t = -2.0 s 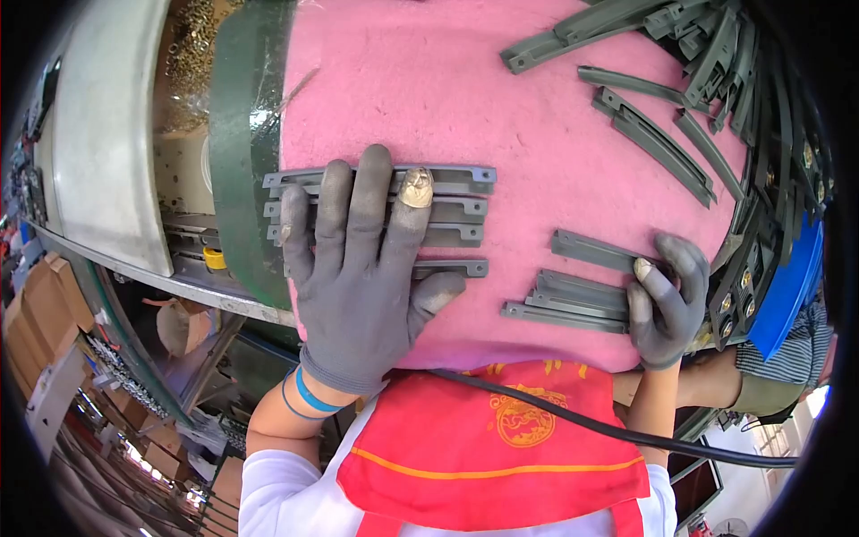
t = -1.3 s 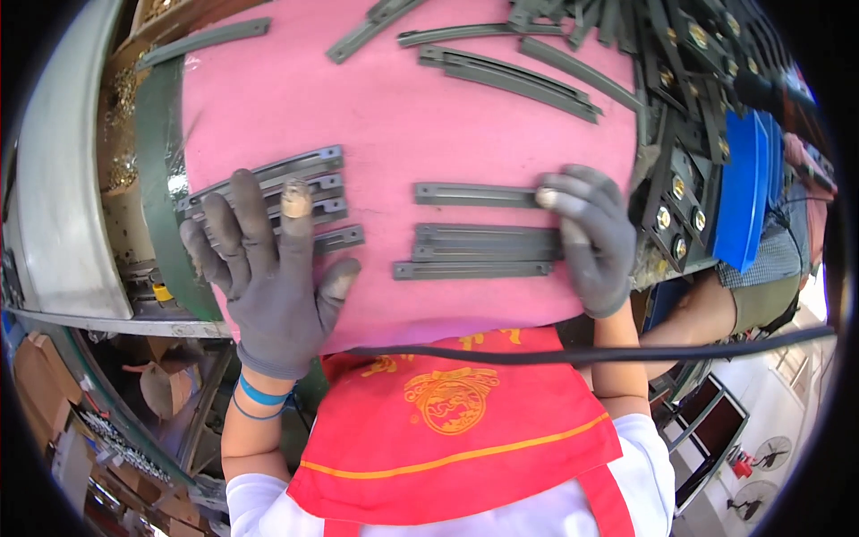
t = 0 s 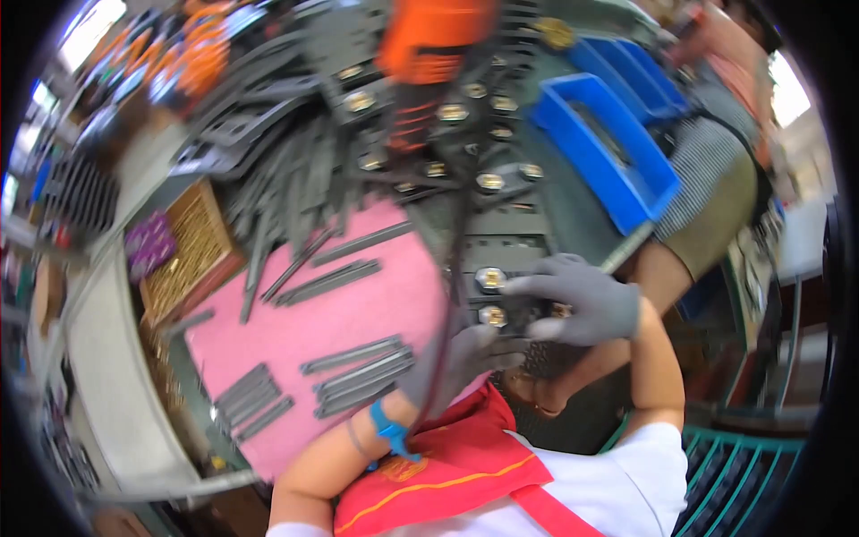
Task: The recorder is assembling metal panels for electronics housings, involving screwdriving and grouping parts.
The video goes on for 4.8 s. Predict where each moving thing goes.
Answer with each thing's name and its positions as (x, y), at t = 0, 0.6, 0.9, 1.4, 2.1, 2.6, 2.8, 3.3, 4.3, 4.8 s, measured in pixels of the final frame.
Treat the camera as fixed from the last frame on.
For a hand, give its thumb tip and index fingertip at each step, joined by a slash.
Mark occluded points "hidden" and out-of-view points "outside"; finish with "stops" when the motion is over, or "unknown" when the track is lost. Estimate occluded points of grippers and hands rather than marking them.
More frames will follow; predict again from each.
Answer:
gray metal panel with two brass terminals: (507, 282) (436, 326) (234, 395) (254, 394) stops
gray metal panel with two brass terminals: hidden (505, 206) (398, 334) (341, 354) stops
orange and black electric screwdriver: (429, 60) (429, 60) (429, 60) (429, 60) (491, 74) (471, 132) (489, 161) (494, 279) (426, 333) (393, 356)
handful of brass screws: hidden hidden hidden hidden hidden hidden (206, 228) (237, 313) (319, 405) hidden
left hand: (492, 323)/(514, 314) (363, 408)/(394, 399) (220, 467)/(232, 438) (231, 450)/(208, 431) (233, 255)/(234, 236) (221, 214)/(228, 214) (200, 214)/(210, 214) (219, 281)/(248, 278) (292, 366)/(354, 376) (367, 452)/(358, 429)
right hand: (541, 331)/(521, 293) (608, 240)/(615, 218) (460, 402)/(451, 402) (399, 368)/(386, 355) (526, 7)/outside (375, 199)/(361, 88) (372, 205)/(384, 192) (479, 280)/(470, 253) unknown

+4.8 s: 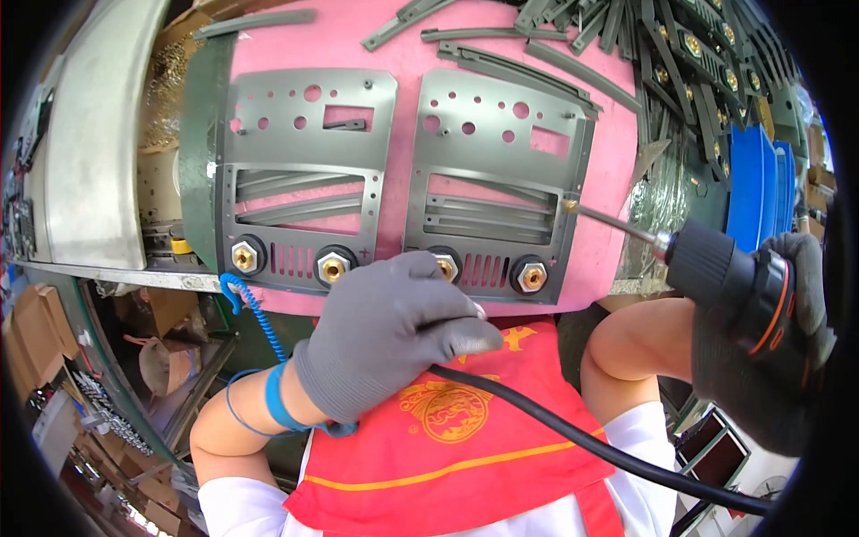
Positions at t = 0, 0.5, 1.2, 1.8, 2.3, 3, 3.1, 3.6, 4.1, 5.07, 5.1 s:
gray metal panel with two brass terminals: (497, 181) (495, 197) (500, 192) (522, 223) (535, 211) (515, 156) (515, 156) (515, 156) (515, 156) (508, 194) (508, 194)
orange and black electric screwdriver: (758, 295) (718, 269) (681, 217) (659, 195) (669, 198) (743, 273) (737, 270) (736, 270) (723, 260) (677, 243) (677, 242)
narrow gray louver strip: (491, 205) (491, 205) (491, 205) (491, 205) (491, 205) (491, 205) (491, 205) (491, 205) (491, 205) (506, 193) (506, 193)
left hand: (482, 344)/(483, 303) (443, 325)/(466, 296) (430, 316)/(454, 285) (506, 185)/(525, 165) (513, 191)/(524, 162) (534, 153)/(552, 208) (533, 138)/(544, 215) (539, 154)/(567, 213) (479, 301)/(477, 250) (474, 323)/(492, 298) (474, 323)/(492, 298)

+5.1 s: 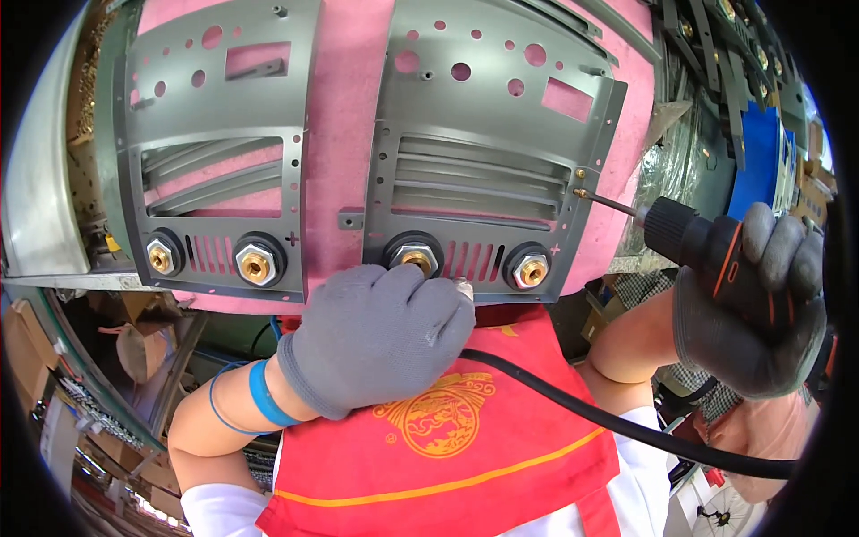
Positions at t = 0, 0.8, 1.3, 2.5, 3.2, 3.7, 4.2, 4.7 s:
gray metal panel with two brass terminals: (486, 150) (503, 148) (503, 148) (503, 148) (483, 160) (478, 161) (483, 171) (488, 154)
orange and black electric screwdriver: (725, 258) hidden hidden hidden (726, 299) (718, 283) (695, 296) (743, 326)
left hand: (443, 315)/(465, 289) (515, 296)/(525, 248) (536, 135)/(552, 131) (542, 239)/(534, 234) (455, 320)/(475, 292) (451, 325)/(477, 290) (438, 330)/(468, 304) (536, 223)/(557, 196)

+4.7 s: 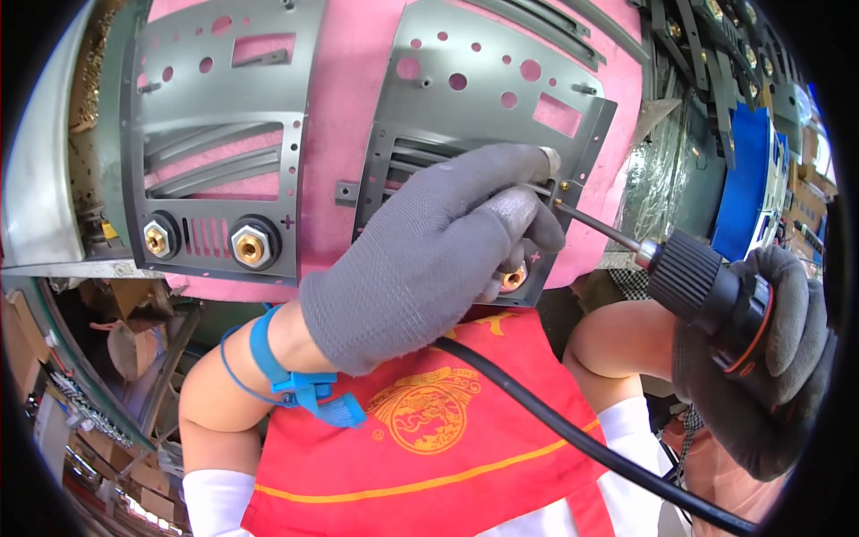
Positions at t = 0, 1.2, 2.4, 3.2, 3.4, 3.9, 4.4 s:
gray metal panel with two brass terminals: (481, 141) (481, 141) (480, 152) (466, 158) stops
orange and black electric screwdriver: (735, 311) (743, 348) (719, 334) (675, 304) (652, 305) (688, 318) (684, 307)
narrow gray louver strip: hidden hidden (477, 157) (460, 159) (466, 158) stops
left hand: (526, 204)/(547, 184) (518, 139)/(549, 209) (425, 311)/(447, 282) (403, 315)/(417, 289) (403, 319)/(430, 289) (404, 325)/(438, 286) (407, 325)/(442, 282)

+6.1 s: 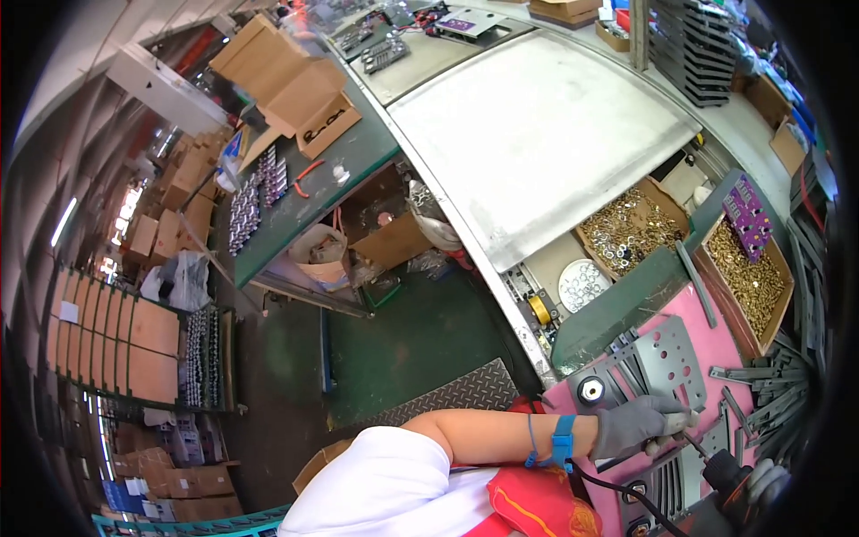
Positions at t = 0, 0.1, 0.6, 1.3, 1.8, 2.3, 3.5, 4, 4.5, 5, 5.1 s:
gray metal panel with two brass terminals: (644, 379) (644, 379) (644, 379) (644, 379) (644, 379) (635, 386) (636, 376) (638, 374) (634, 374) (638, 418) (637, 421)
orange and black electric screwdriver: (741, 490) (742, 489) (744, 490) (733, 510) (729, 505) (754, 445) (745, 423) (736, 403) (732, 421) (735, 413) (726, 412)
left hand: (686, 408)/(689, 426) (690, 414)/(688, 435) (695, 420)/(685, 447) (691, 432)/(691, 454) (584, 465)/(609, 444) (573, 443)/(605, 433) (583, 437)/(610, 421) (580, 431)/(598, 423) (575, 429)/(589, 421) (649, 391)/(654, 387) (640, 385)/(647, 383)

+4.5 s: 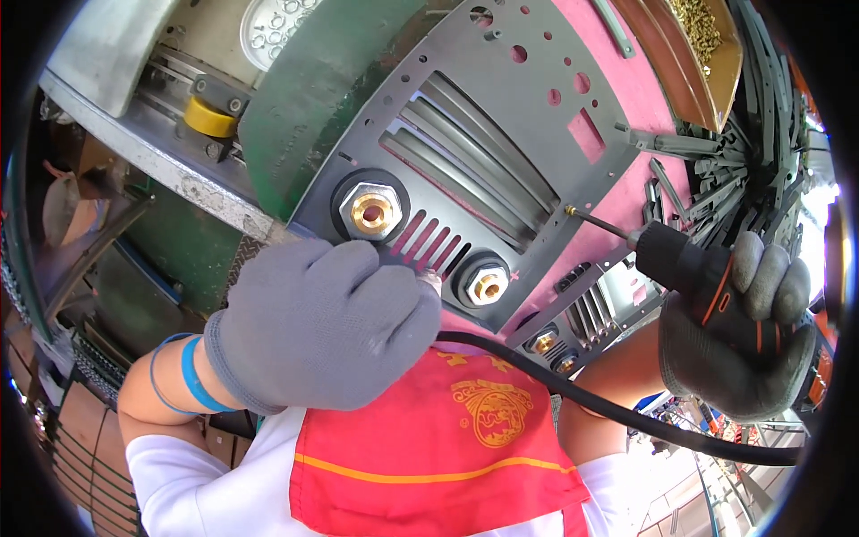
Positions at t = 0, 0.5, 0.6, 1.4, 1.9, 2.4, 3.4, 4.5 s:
gray metal panel with two brass terminals: (472, 161) (509, 224) (510, 229) (521, 137) (521, 137) (521, 137) (477, 160) (479, 183)
orange and black electric screwdriver: (718, 285) (719, 263) (709, 266) (711, 421) (711, 421) (708, 437) (703, 325) (714, 304)
left hand: (386, 316)/(407, 295) (515, 168)/(522, 154) (491, 158)/(504, 148) (581, 208)/(587, 228) (600, 199)/(587, 249) (581, 208)/(598, 269) (392, 300)/(421, 275) (413, 323)/(437, 301)
right hand: (800, 347)/(777, 321) (809, 301)/(784, 287) (798, 310)/(775, 299) (719, 531)/(736, 494) outside/(735, 501) unknown

